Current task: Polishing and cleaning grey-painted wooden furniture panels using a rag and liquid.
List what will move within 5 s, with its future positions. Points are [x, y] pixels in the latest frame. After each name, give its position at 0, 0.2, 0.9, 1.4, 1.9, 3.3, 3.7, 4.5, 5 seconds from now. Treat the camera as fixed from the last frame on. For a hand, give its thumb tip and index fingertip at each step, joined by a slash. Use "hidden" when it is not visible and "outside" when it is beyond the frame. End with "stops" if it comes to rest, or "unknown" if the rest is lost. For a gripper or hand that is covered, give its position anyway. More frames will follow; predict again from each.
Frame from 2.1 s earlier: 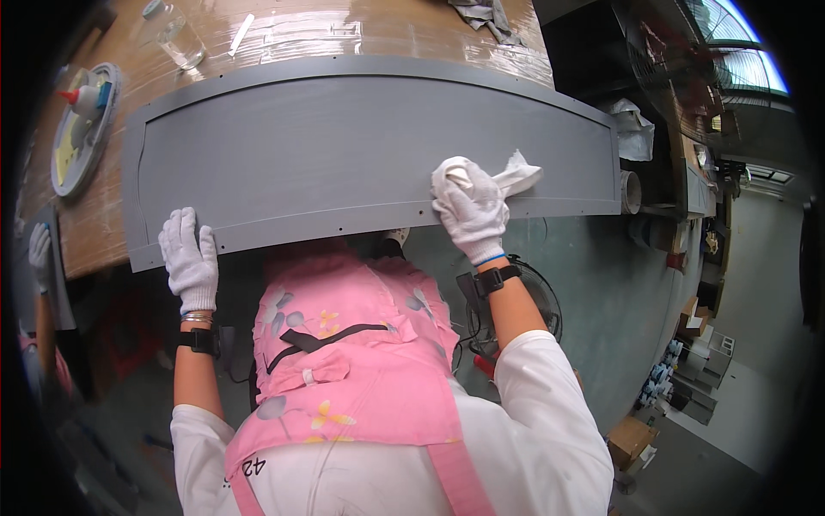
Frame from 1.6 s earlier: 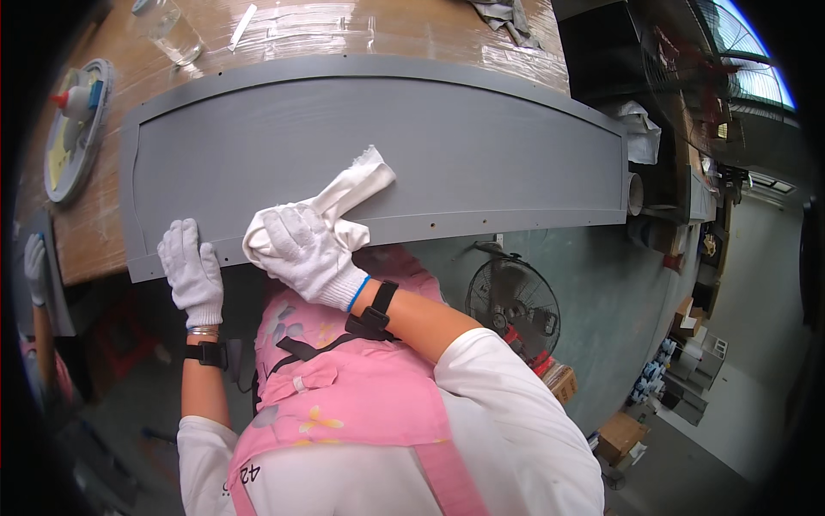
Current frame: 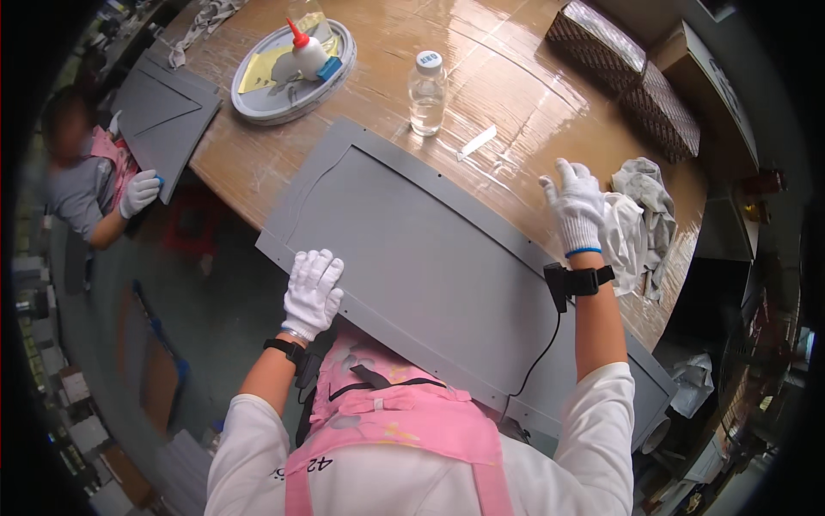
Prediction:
small metal scraper blade: [478, 141] [477, 144] [485, 132] [490, 125] [361, 190] [318, 177] [323, 175] [259, 222] [322, 175]
left hand: [340, 291]/[337, 262] [344, 289]/[342, 263] [352, 287]/[348, 260] [352, 293]/[349, 264] [289, 233]/[282, 204] [290, 235]/[288, 207] [290, 235]/[288, 208] [271, 233]/[267, 229] [241, 274]/[240, 265]
right hand: [551, 189]/[566, 172] [483, 140]/[505, 147] [501, 141]/[506, 142] [498, 136]/[505, 145] [394, 205]/[398, 191] [363, 205]/[348, 177] [365, 210]/[347, 181] [297, 244]/[287, 224] [359, 194]/[361, 179]

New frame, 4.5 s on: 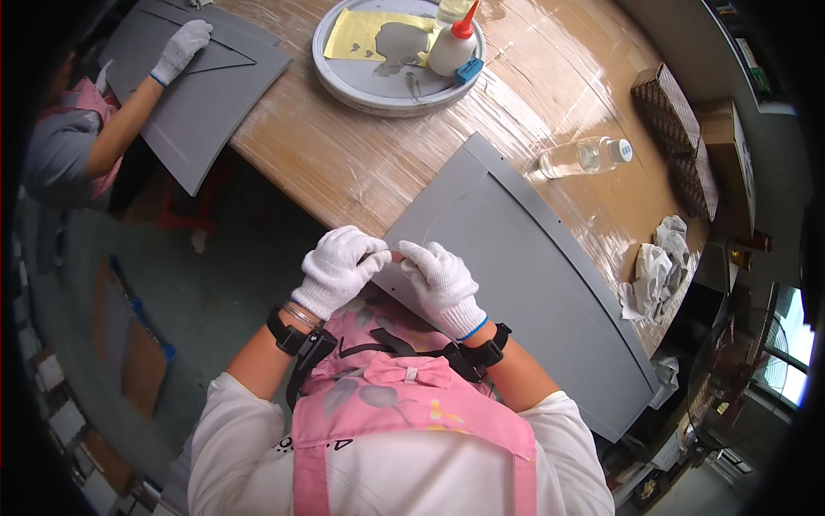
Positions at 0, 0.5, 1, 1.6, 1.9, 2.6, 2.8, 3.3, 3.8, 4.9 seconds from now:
small metal scraper blade: [396, 257] [467, 205] [478, 195] [485, 189] [491, 182] [491, 179] [491, 178] [491, 179] [491, 178] [499, 174]
left hand: [385, 258]/[379, 253] [300, 285]/[294, 273] [356, 267]/[338, 281] [363, 269]/[351, 282] stops
right hand: [414, 271]/[404, 248] [474, 219]/[478, 203] [485, 218]/[483, 191] [490, 207]/[495, 186] [496, 196]/[501, 178] [496, 188]/[498, 180] [496, 186]/[497, 179] [497, 187]/[501, 174] [497, 187]/[500, 172] [505, 187]/[511, 184]

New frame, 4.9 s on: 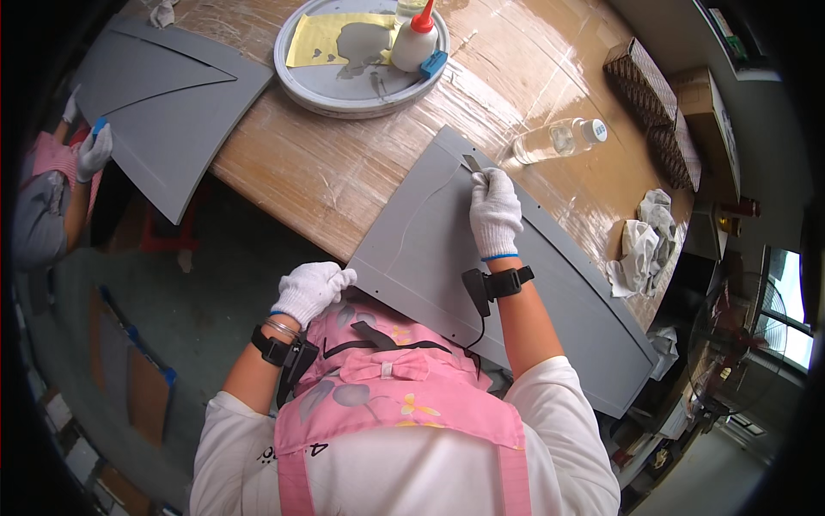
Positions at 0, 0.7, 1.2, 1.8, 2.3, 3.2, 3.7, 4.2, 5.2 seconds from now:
small metal scraper blade: [473, 165] [468, 154] [468, 151] [468, 150] [468, 149] [463, 153] [427, 160] [444, 146] [436, 151]
right hand: [480, 177]/[486, 173] [478, 168]/[477, 148] [483, 168]/[474, 147] [487, 166]/[475, 148] [489, 166]/[475, 143] [467, 166]/[469, 159] [446, 170]/[436, 148] [462, 170]/[451, 145] [445, 179]/[434, 153]

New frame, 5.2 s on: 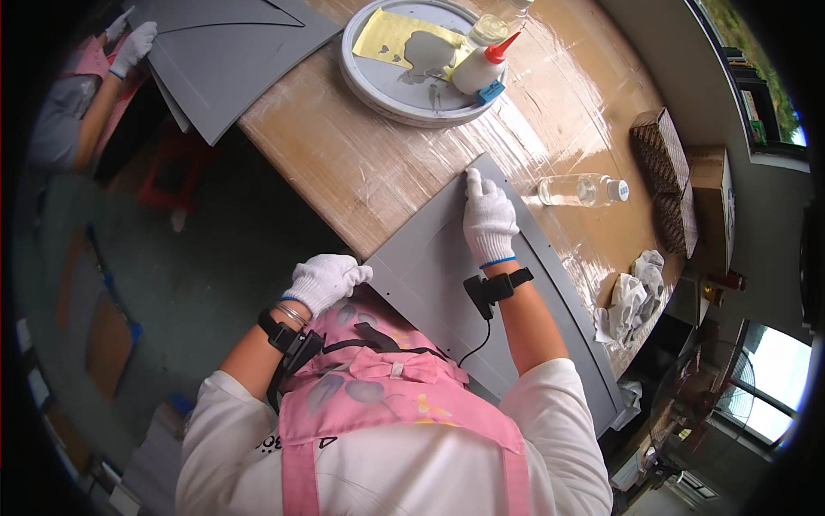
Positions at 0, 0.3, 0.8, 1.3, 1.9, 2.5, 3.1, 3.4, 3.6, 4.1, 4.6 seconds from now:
small metal scraper blade: [469, 173] [457, 183] [426, 219] [416, 276] [421, 260] [411, 270] [412, 268] [406, 274] [396, 289] [408, 275] [400, 285]
left hand: [354, 273]/[351, 283] [352, 275]/[355, 283] [323, 258]/[322, 268] [348, 265]/[347, 261] [362, 264]/[358, 266] [360, 264]/[359, 266] [356, 265]/[359, 266] stops
right hand: [471, 201]/[467, 174] [453, 216]/[451, 192] [430, 248]/[425, 224] [434, 289]/[428, 272] [436, 286]/[426, 256] [429, 288]/[421, 258] [422, 292]/[417, 263] [419, 294]/[414, 267] [418, 296]/[411, 270] [424, 295]/[415, 266] [414, 298]/[410, 276]

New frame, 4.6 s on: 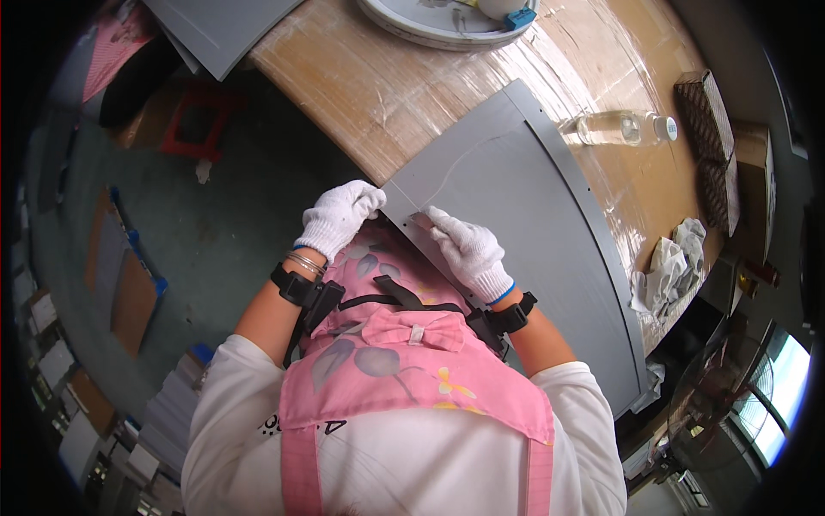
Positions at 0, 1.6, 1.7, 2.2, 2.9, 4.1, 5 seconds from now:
small metal scraper blade: [421, 221] [433, 211] [430, 210] [431, 210] [460, 196] [448, 203] [429, 211]
left hand: [371, 200]/[375, 202] [373, 198]/[376, 202] [373, 199]/[376, 202] [377, 197]/[378, 202] [381, 196]/[370, 176] [412, 235]/[416, 218] [374, 201]/[367, 196]
right hand: [436, 235]/[433, 211] [439, 231]/[440, 205] [438, 229]/[440, 202] [444, 230]/[441, 203] [466, 210]/[467, 194] [453, 218]/[458, 199] [441, 234]/[438, 207]

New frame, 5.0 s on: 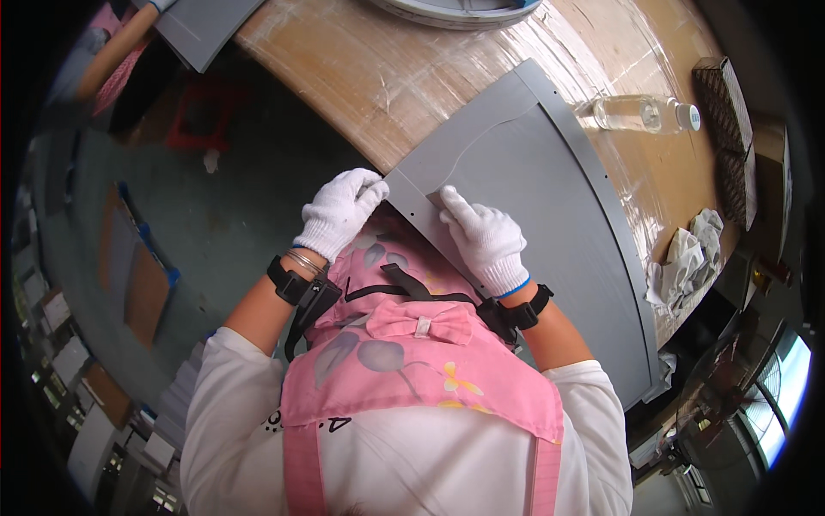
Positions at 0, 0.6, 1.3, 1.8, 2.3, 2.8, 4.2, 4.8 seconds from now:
small metal scraper blade: [437, 199] [437, 198] [459, 163] [457, 120] [541, 60] [546, 79] [550, 107] [546, 107]
left hand: [380, 189]/[373, 183] [381, 190]/[377, 186] [339, 186]/[321, 149] [319, 191]/[299, 162] [365, 199]/[359, 181] [369, 189]/[369, 180] [395, 198]/[386, 205] [394, 198]/[385, 205]
right hand: [451, 222]/[446, 194] [448, 221]/[446, 191] [474, 176]/[482, 169] [449, 155]/[447, 135] [535, 84]/[538, 73] [540, 96]/[540, 82] [543, 129]/[553, 101] [542, 132]/[553, 103]

